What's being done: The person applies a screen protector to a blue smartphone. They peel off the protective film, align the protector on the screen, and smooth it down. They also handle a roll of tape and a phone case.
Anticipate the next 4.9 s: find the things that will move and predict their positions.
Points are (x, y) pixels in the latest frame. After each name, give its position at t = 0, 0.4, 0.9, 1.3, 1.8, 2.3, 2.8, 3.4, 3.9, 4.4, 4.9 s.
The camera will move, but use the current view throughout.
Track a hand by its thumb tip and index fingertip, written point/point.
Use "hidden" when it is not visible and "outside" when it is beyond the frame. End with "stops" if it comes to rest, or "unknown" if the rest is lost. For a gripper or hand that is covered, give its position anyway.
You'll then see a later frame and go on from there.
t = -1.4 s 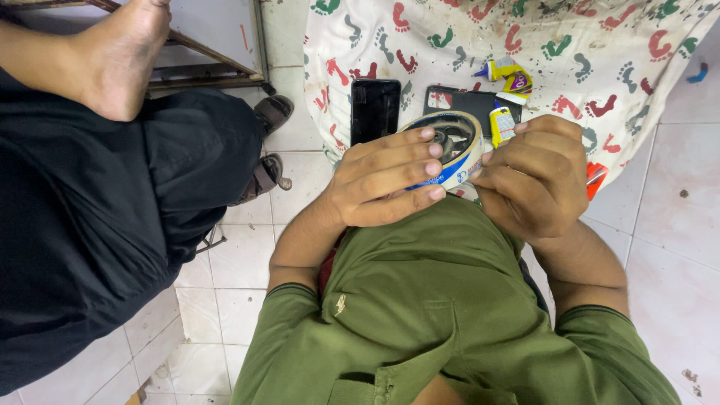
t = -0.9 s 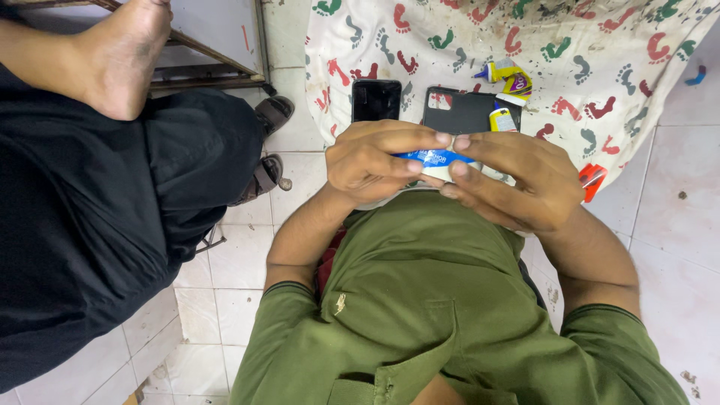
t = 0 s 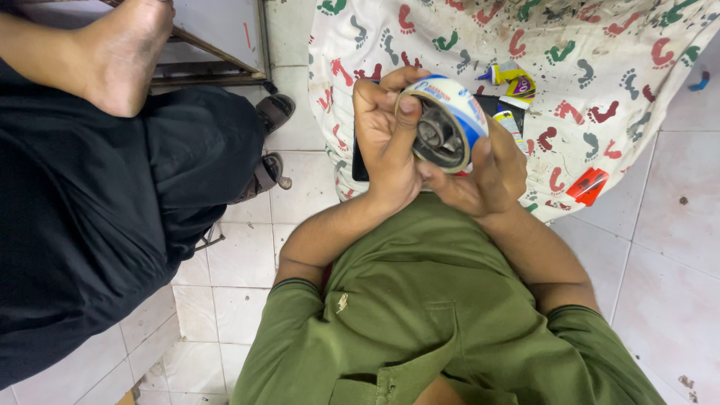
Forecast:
roll of tape with blue and white label: (441, 124) (463, 61) (462, 50) stops
blue smartphone: (361, 152) (375, 129) (371, 125) (427, 138) (416, 145) (420, 135) (423, 139) (414, 133) (412, 126) (398, 120) (398, 130)
left hand: (410, 100)/(395, 102) (386, 117)/(347, 79) (372, 117)/(353, 93) (343, 105)/(410, 130) (366, 94)/(449, 115) (361, 89)/(443, 93) (362, 91)/(444, 100) (348, 92)/(444, 93) (345, 86)/(437, 90) (331, 86)/(426, 86) (331, 88)/(433, 83)
right hand: (427, 164)/(483, 133) (476, 77)/(491, 30) (435, 120)/(441, 73) (442, 112)/(477, 48) (490, 102)/(510, 55) (425, 207)/(428, 183) (431, 181)/(436, 144) (430, 204)/(437, 172) (409, 212)/(411, 178) (437, 195)/(454, 162) (424, 211)/(457, 168)

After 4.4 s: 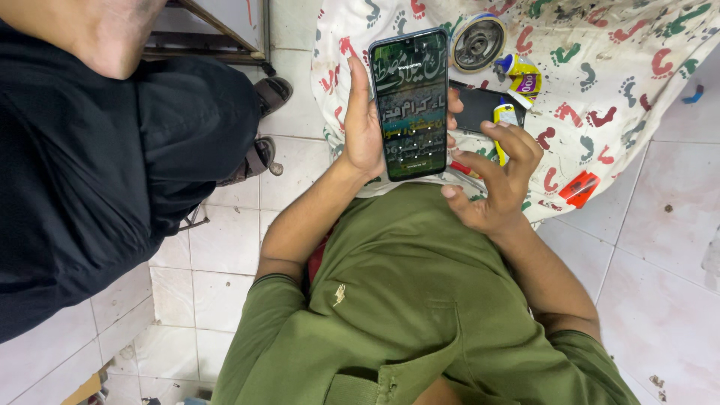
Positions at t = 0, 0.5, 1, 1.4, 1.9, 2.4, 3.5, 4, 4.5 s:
blue smartphone: (412, 106) (411, 116) (409, 113) (423, 126) (421, 153) (421, 151) (438, 121) (465, 145) (474, 145)
left hand: (346, 63)/(443, 74) (347, 65)/(452, 70) (339, 72)/(441, 64) (352, 93)/(422, 38) (350, 160)/(426, 49) (341, 128)/(443, 73) (369, 157)/(401, 14) (418, 194)/(441, 51) (374, 106)/(427, 43)
right hand: (442, 186)/(461, 155) (427, 201)/(466, 159) (425, 194)/(450, 175) (441, 218)/(491, 182) (448, 240)/(496, 205) (435, 260)/(507, 215) (440, 225)/(509, 131) (448, 233)/(471, 136) (558, 207)/(447, 162)

